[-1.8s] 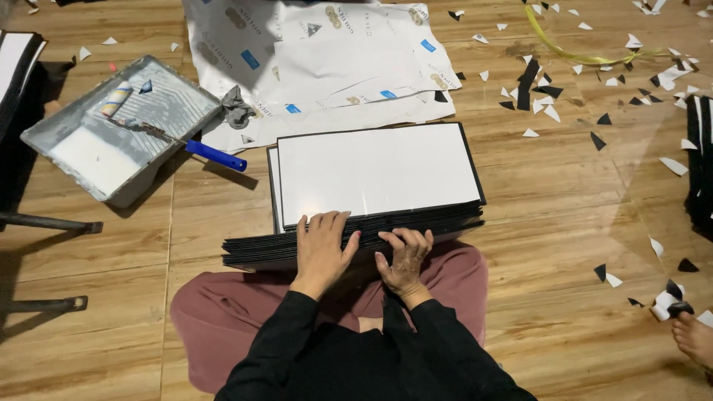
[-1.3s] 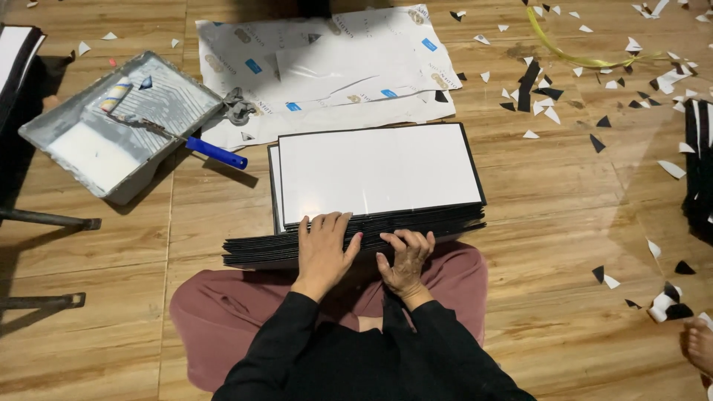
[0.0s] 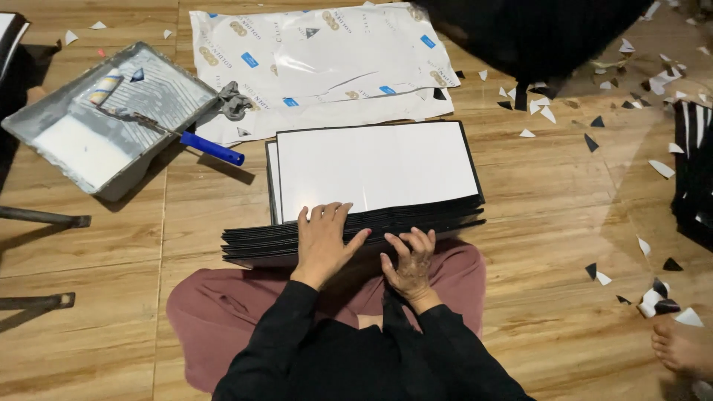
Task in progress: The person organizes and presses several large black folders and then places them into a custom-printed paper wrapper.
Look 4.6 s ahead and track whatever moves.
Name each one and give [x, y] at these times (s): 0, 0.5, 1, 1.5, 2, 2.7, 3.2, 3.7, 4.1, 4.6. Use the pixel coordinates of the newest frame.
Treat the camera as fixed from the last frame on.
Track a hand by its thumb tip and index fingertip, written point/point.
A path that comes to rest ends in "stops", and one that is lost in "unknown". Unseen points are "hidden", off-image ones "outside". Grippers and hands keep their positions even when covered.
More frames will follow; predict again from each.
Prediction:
stack of black folders: [354, 231] [352, 224] [352, 223] [352, 224] [353, 224] [354, 225] [345, 249] [345, 240] [341, 230] [340, 228]
left hand: [367, 231]/[348, 206] [364, 215]/[343, 196] [363, 214]/[344, 195] [364, 214]/[344, 196] [364, 215]/[345, 195] [363, 217]/[346, 198] [349, 250]/[346, 231] [349, 253]/[346, 218] [336, 220]/[337, 197] [332, 213]/[340, 200]
right hand: [379, 255]/[385, 235] [377, 235]/[381, 213] [379, 235]/[384, 217] [379, 234]/[385, 221] [379, 233]/[385, 220] [379, 238]/[386, 225] [374, 271]/[380, 253] [372, 271]/[379, 241] [370, 272]/[377, 241] [353, 260]/[365, 220]

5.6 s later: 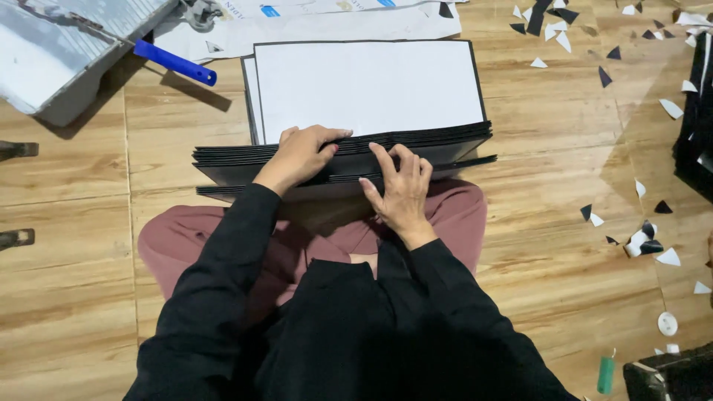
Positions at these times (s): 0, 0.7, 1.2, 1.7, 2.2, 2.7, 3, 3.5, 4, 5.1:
right hand: [357, 183]/[371, 143] [363, 189]/[373, 163] [364, 186]/[373, 152] [364, 189]/[371, 157] [361, 186]/[376, 141] [360, 184]/[371, 147] [359, 184]/[372, 151] [356, 181]/[376, 167] [357, 175]/[367, 138] [357, 185]/[367, 147]

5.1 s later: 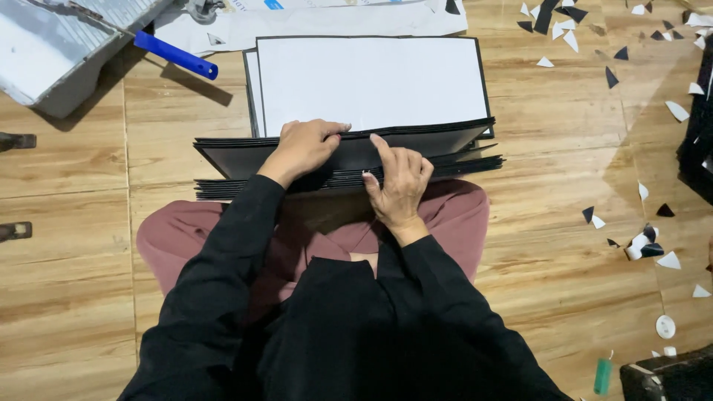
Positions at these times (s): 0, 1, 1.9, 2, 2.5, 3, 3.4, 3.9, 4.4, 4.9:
black smartphone: [691, 379] [691, 379] [691, 379] [691, 379] [691, 379] [691, 379] [691, 379] [707, 386] [697, 387] [616, 312]
left hand: [335, 136]/[345, 127] [338, 136]/[345, 127] [340, 134]/[346, 126] [343, 136]/[346, 128] [369, 170]/[353, 138] [351, 183]/[351, 137] [353, 186]/[348, 144] [352, 182]/[343, 144] [352, 182]/[343, 145] [352, 183]/[342, 150]
right hand: [360, 179]/[371, 140] [364, 178]/[369, 155] [359, 172]/[370, 148] [359, 166]/[371, 143] [369, 179]/[382, 136] [631, 303]/[685, 331] [656, 352]/[711, 397] [666, 383]/outside [690, 381]/outside [588, 310]/[599, 334]

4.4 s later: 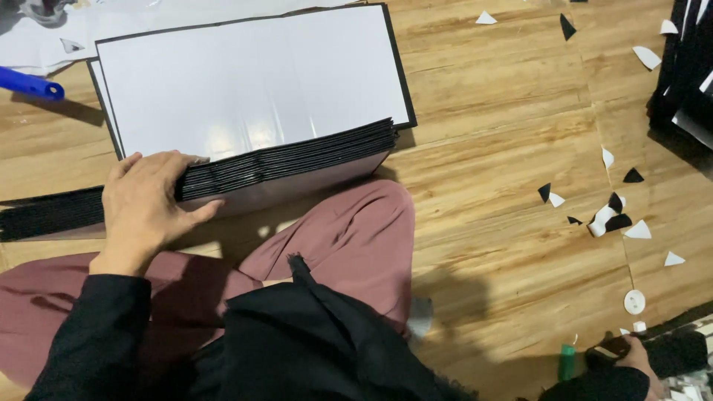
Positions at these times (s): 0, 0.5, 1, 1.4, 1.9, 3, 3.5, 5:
stack of black folders: [206, 189] [211, 193] [219, 193] [219, 194] [230, 183] [231, 187] stops
black smartphone: [666, 355] [584, 282] [574, 277] [565, 284] [579, 279] [564, 272] [563, 272] [558, 270]
right hand: [658, 351]/[655, 381] [554, 282]/[568, 306] [556, 276]/[587, 298] [552, 294]/[583, 285] [554, 283]/[585, 317] [560, 274]/[589, 284] [562, 286]/[590, 294] [546, 269]/[568, 266]

